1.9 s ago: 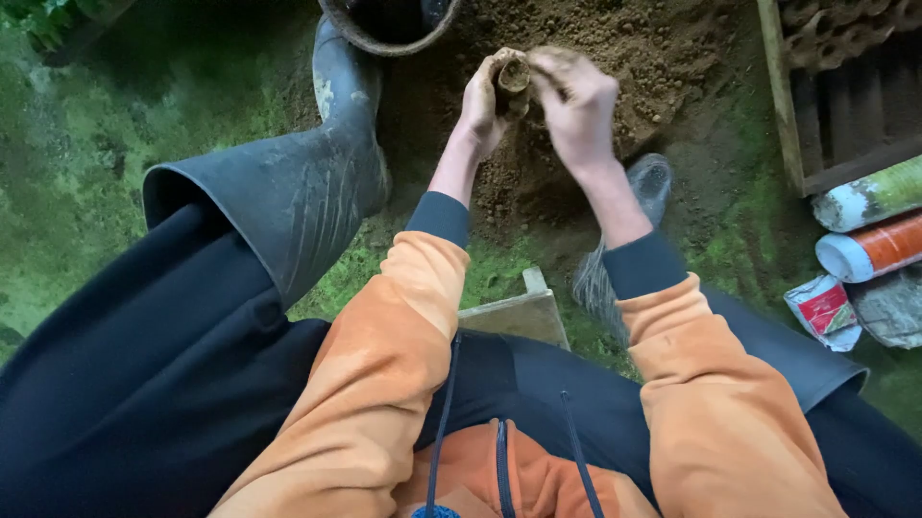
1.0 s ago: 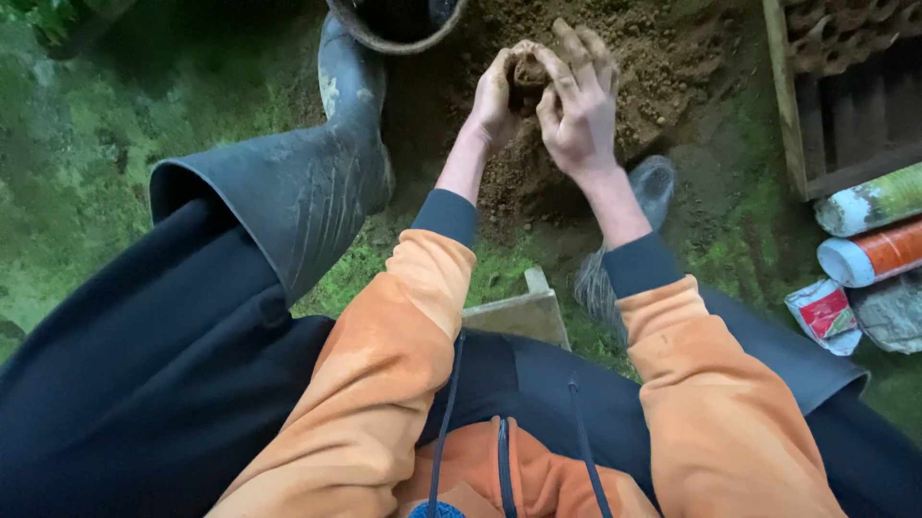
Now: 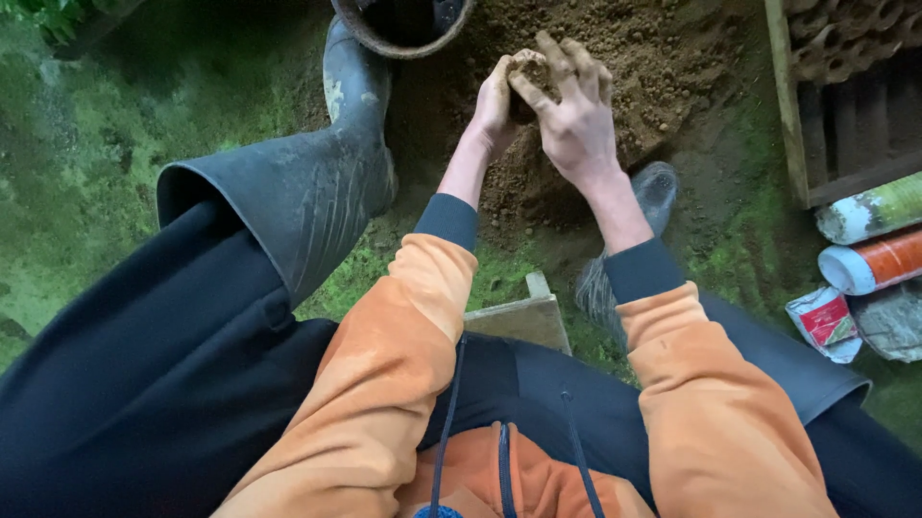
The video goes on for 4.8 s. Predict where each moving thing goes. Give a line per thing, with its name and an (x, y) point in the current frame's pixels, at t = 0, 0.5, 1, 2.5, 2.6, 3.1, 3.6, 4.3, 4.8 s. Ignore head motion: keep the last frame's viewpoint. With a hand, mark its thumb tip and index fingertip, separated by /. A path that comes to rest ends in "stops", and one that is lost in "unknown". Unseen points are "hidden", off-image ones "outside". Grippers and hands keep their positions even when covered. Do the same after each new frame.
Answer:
small soil-filled plastic seedling tube: (526, 79) (522, 81) (520, 80) (545, 68) (544, 72) (551, 91) (700, 87) (904, 80) (889, 84)
left hand: (513, 52)/(542, 58) (512, 56)/(533, 67) (506, 53)/(525, 53) (528, 38)/(556, 40) (528, 43)/(554, 44) (523, 28)/(567, 40) (606, 54)/(593, 75) (531, 80)/(535, 70) (476, 156)/(448, 135)
right hand: (544, 89)/(514, 70) (548, 93)/(522, 73) (547, 91)/(521, 55) (531, 80)/(535, 46) (536, 79)/(533, 48) (546, 98)/(542, 50) unknown

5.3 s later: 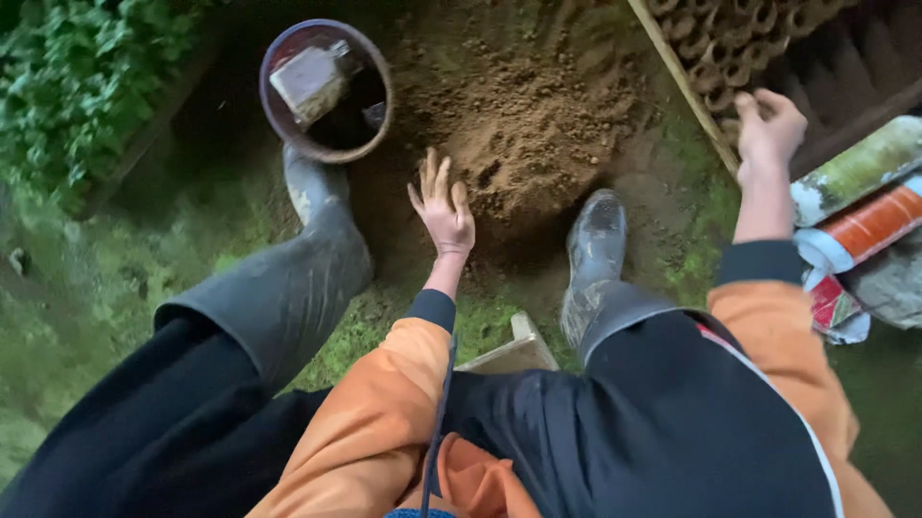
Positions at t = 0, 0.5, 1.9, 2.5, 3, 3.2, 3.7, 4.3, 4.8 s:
left hand: (458, 183)/(449, 157) (464, 154)/(467, 162) (459, 137)/(457, 125) (424, 162)/(428, 166) (398, 165)/(409, 168) (370, 168)/(382, 167) (324, 131)/(317, 122) (319, 132)/(320, 127) (297, 128)/(305, 127)
right hand: (743, 95)/(750, 91) (524, 165)/(528, 167) (519, 158)/(511, 147) (360, 121)/(354, 119) (353, 120)/(362, 126) (339, 121)/(344, 116) (334, 109)/(331, 106) (337, 99)/(336, 98) (325, 98)/(328, 100)

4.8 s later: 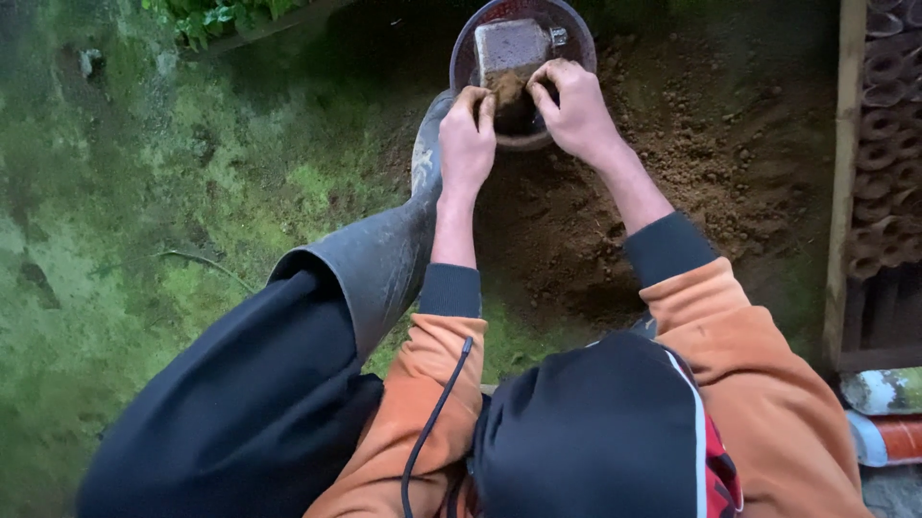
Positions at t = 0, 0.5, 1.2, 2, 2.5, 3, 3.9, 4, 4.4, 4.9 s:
small muddy plastic seedling bag: (509, 89) (520, 93) (647, 103) (872, 308) (833, 314) (809, 282) (774, 244) (775, 249) (776, 250) (767, 242)
left hand: (488, 98)/(492, 99) (501, 98)/(503, 94) (633, 112)/(634, 98) (900, 303)/(894, 297) (854, 303)/(858, 300) (813, 309)/(801, 293) (776, 238)/(787, 235) (791, 249)/(784, 253) (770, 232)/(788, 211) (748, 208)/(787, 188)
right hand: (531, 84)/(531, 87) (532, 79)/(526, 71) (661, 120)/(669, 93) (910, 310)/(900, 288) (839, 312)/(841, 305) (794, 289)/(791, 285) (826, 278)/(828, 259) (821, 274)/(811, 253) (806, 267)/(793, 262) (795, 260)/(784, 258)

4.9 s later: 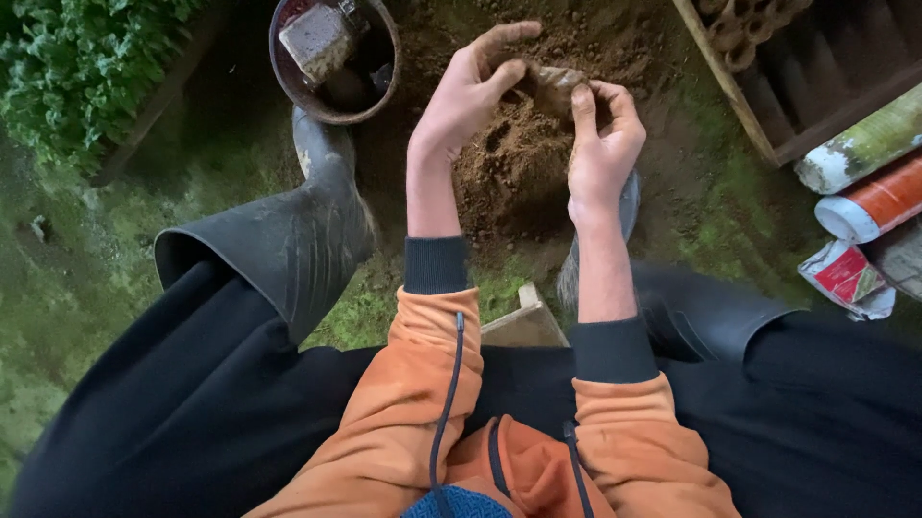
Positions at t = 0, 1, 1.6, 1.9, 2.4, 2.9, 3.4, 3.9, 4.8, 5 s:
small muddy plastic seedling bag: (556, 85) (539, 97) (387, 75) (423, 54) (464, 97) (492, 129) (490, 129) (465, 122) (486, 129) (481, 126)
left hand: (522, 64)/(541, 29) (547, 103)/(546, 57) (409, 62)/(404, 38) (428, 58)/(427, 22) (471, 85)/(450, 68) (505, 177)/(495, 169) (510, 175)/(498, 166) (490, 163)/(467, 164) (511, 165)/(495, 159) (507, 160)/(491, 155)
right hand: (582, 87)/(580, 91) (531, 125)/(531, 76) (548, 111)/(515, 86) (581, 157)/(529, 99) (518, 171)/(475, 128) (524, 125)/(506, 111) (523, 141)/(491, 112) (520, 156)/(504, 122) (532, 123)/(524, 70) (508, 152)/(513, 87)

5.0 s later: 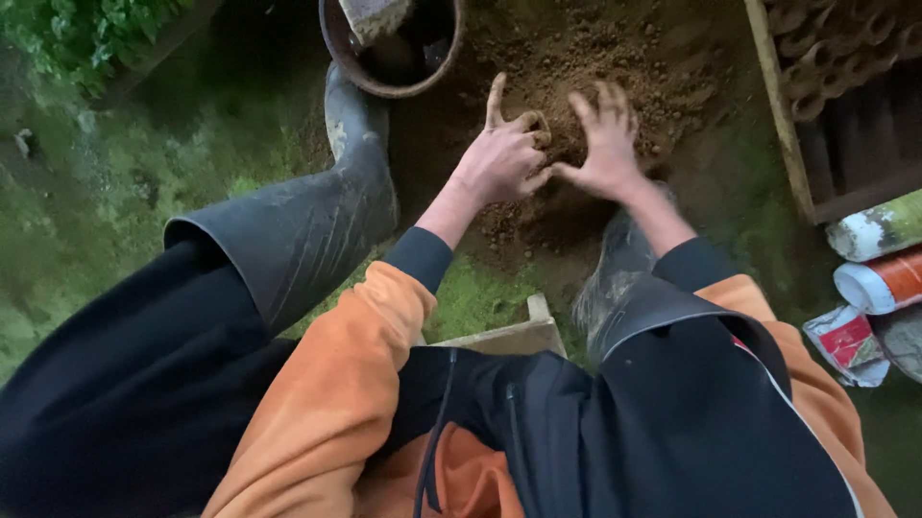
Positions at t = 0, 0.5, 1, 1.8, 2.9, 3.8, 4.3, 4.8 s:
small muddy plastic seedling bag: (536, 127) (541, 125) (537, 127) (540, 131) (541, 139) (494, 137) (447, 126) (541, 120)
left hand: (556, 167)/(539, 159) (553, 169)/(538, 165) (549, 169)/(536, 162) (538, 161)/(554, 147) (540, 175)/(538, 167) (480, 109)/(499, 124) (429, 104)/(453, 114) (530, 91)/(547, 110)
right hand: (554, 158)/(575, 90) (568, 145)/(560, 104) (560, 170)/(596, 93) (567, 152)/(539, 103) (555, 161)/(535, 119) (559, 130)/(564, 97) (506, 141)/(491, 140) (541, 140)/(546, 95)

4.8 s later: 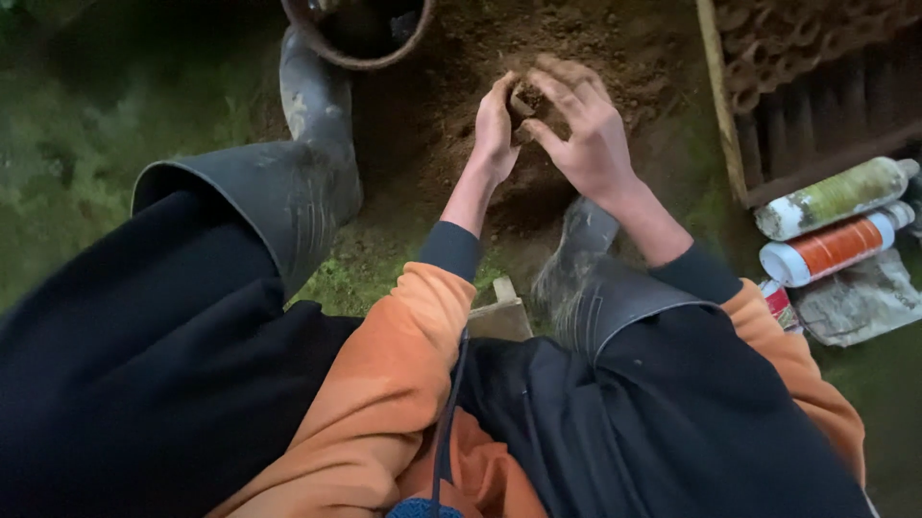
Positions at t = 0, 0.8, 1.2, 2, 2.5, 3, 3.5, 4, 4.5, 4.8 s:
small muddy plastic seedling bag: (523, 102) (509, 112) (494, 98) (520, 109) (524, 112) (525, 106) (532, 100) (525, 96) (478, 91) (495, 97)
left hand: (510, 74)/(527, 94) (507, 79)/(526, 96) (481, 72)/(498, 84) (510, 82)/(539, 88) (526, 92)/(515, 111) (529, 80)/(527, 104) (533, 77)/(545, 95) (529, 62)/(543, 85) (472, 63)/(492, 77) (482, 70)/(507, 85)
right hand: (525, 121)/(535, 74) (529, 140)/(522, 100) (554, 129)/(536, 110) (540, 119)/(529, 93) (535, 130)/(538, 111) (534, 129)/(533, 111) (536, 123)/(544, 109) (528, 117)/(540, 87) (559, 112)/(566, 73) (567, 105)/(561, 93)

